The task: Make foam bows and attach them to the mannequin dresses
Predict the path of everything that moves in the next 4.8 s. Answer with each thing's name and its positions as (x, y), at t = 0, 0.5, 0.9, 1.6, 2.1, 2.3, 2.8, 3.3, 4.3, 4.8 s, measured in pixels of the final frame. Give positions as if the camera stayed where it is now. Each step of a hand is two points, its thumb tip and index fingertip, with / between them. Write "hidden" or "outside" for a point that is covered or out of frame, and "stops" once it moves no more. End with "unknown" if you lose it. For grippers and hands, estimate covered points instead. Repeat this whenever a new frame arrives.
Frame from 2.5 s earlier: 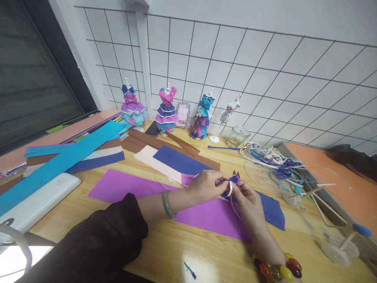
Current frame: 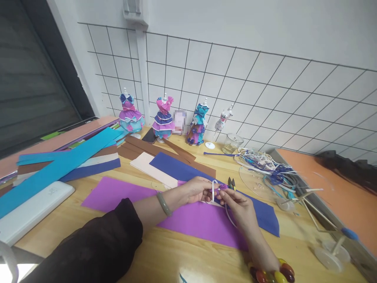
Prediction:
white ribbon: (213, 191) (219, 195) (215, 196) (212, 191) (216, 200) (222, 200) (220, 198) (222, 197) (220, 196) (216, 195)
left hand: (223, 186)/(219, 191) (221, 192)/(219, 194) (222, 193)/(223, 195) (224, 187)/(221, 188) (222, 194)/(223, 187) (222, 193)/(224, 192) (220, 190)/(222, 191) stops

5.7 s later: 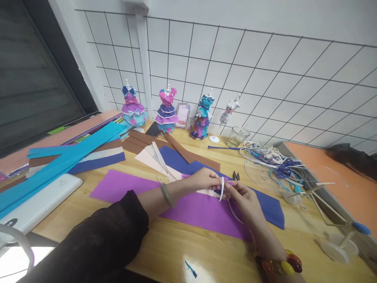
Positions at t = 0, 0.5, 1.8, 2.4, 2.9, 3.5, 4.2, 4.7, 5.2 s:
white ribbon: (222, 189) (224, 191) (221, 192) (222, 191) (229, 187) (227, 183) (228, 180) (230, 182) (230, 184)
left hand: (227, 183)/(221, 189) (227, 187)/(225, 187) (224, 190)/(220, 190) (224, 189)/(219, 180) (223, 186)/(223, 185) (223, 184)/(219, 185) (222, 183)/(224, 184) (224, 185)/(227, 184) (226, 184)/(230, 185)
right hand: (227, 185)/(226, 186) (228, 185)/(226, 188) (223, 186)/(220, 188) (225, 184)/(222, 188) (230, 183)/(225, 187) (228, 184)/(228, 190) (226, 187)/(228, 182) (227, 186)/(225, 177) (228, 186)/(227, 177)

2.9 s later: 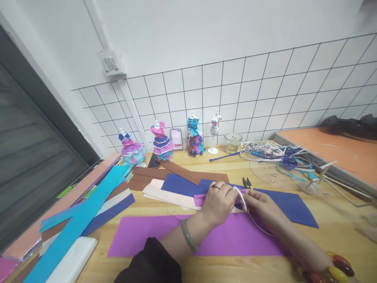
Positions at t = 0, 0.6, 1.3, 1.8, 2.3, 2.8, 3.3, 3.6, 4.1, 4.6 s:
white ribbon: (242, 199) (239, 195) (239, 191) (241, 193) (241, 195) (241, 198) (241, 196) (242, 197) (227, 200) (243, 210)
left hand: (236, 200)/(236, 198) (235, 198)/(232, 199) (234, 196)/(237, 196) (236, 197)/(239, 196) (238, 196)/(242, 195) (235, 197)/(241, 197) (236, 199)/(241, 196) (231, 193)/(232, 187) (233, 190)/(230, 184) (241, 203)/(250, 203)
right hand: (240, 194)/(238, 200) (239, 196)/(242, 202) (238, 199)/(239, 193) (240, 199)/(235, 188) (240, 197)/(237, 188) (242, 197)/(236, 182) (242, 199)/(241, 195) (242, 201)/(242, 197) (237, 203)/(236, 202) (244, 192)/(242, 192)

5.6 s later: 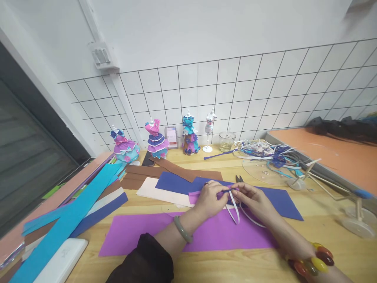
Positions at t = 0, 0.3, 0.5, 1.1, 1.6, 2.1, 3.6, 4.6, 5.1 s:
purple and blue foam bow: (232, 188) (232, 188) (231, 188) (230, 187) (229, 187) (228, 187) (226, 188) (230, 196) (229, 193)
black and yellow thread snips: (239, 179) (239, 179) (239, 179) (239, 179) (239, 179) (239, 179) (239, 197) stops
left hand: (228, 194)/(233, 191) (229, 194)/(232, 192) (228, 193)/(231, 193) (225, 192)/(228, 190) (226, 190)/(228, 190) (230, 194)/(225, 189) (230, 195)/(224, 188) (234, 203)/(230, 197) (233, 204)/(230, 194)
right hand: (234, 193)/(230, 188) (234, 192)/(230, 189) (234, 191)/(229, 184) (230, 195)/(231, 200) (229, 198)/(231, 205) (229, 200)/(229, 207) (246, 200)/(243, 206) (240, 202)/(251, 211) (241, 202)/(247, 210)

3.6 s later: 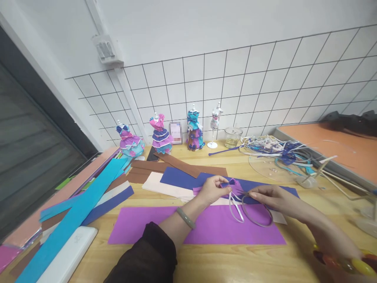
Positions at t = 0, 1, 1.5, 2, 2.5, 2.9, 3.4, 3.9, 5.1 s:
purple and blue foam bow: (232, 184) (235, 192) (234, 189) (233, 184) (235, 186) (235, 187) (232, 186) (232, 187) (229, 183)
black and yellow thread snips: (245, 193) (244, 196) (243, 196) (259, 195) (276, 194) stops
left hand: (236, 191)/(229, 184) (239, 199)/(236, 193) (239, 200)/(235, 190) (238, 194)/(232, 186) (238, 191)/(234, 188) (237, 190)/(233, 189) (233, 191)/(233, 191) (234, 190)/(233, 191) (225, 175)/(232, 191)
right hand: (253, 196)/(249, 202) (246, 198)/(257, 208) (247, 198)/(253, 207) unknown

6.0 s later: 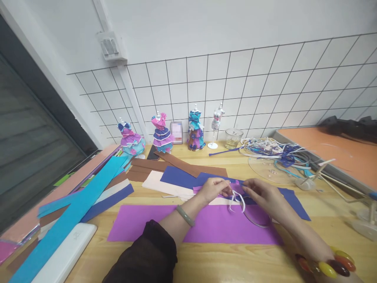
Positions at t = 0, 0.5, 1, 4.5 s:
purple and blue foam bow: (231, 186) (230, 181) (226, 176) (227, 175)
white ribbon: (237, 201) (237, 200) (266, 196) hidden
coil of thin wire: (257, 212) (258, 209) (261, 167) (227, 163)
left hand: (231, 181)/(233, 191) (230, 179)/(230, 188) (223, 176)/(225, 184) (222, 176)/(223, 181)
right hand: (244, 189)/(242, 187) (245, 198)/(244, 201) (264, 179)/(262, 171) (245, 183)/(243, 176)

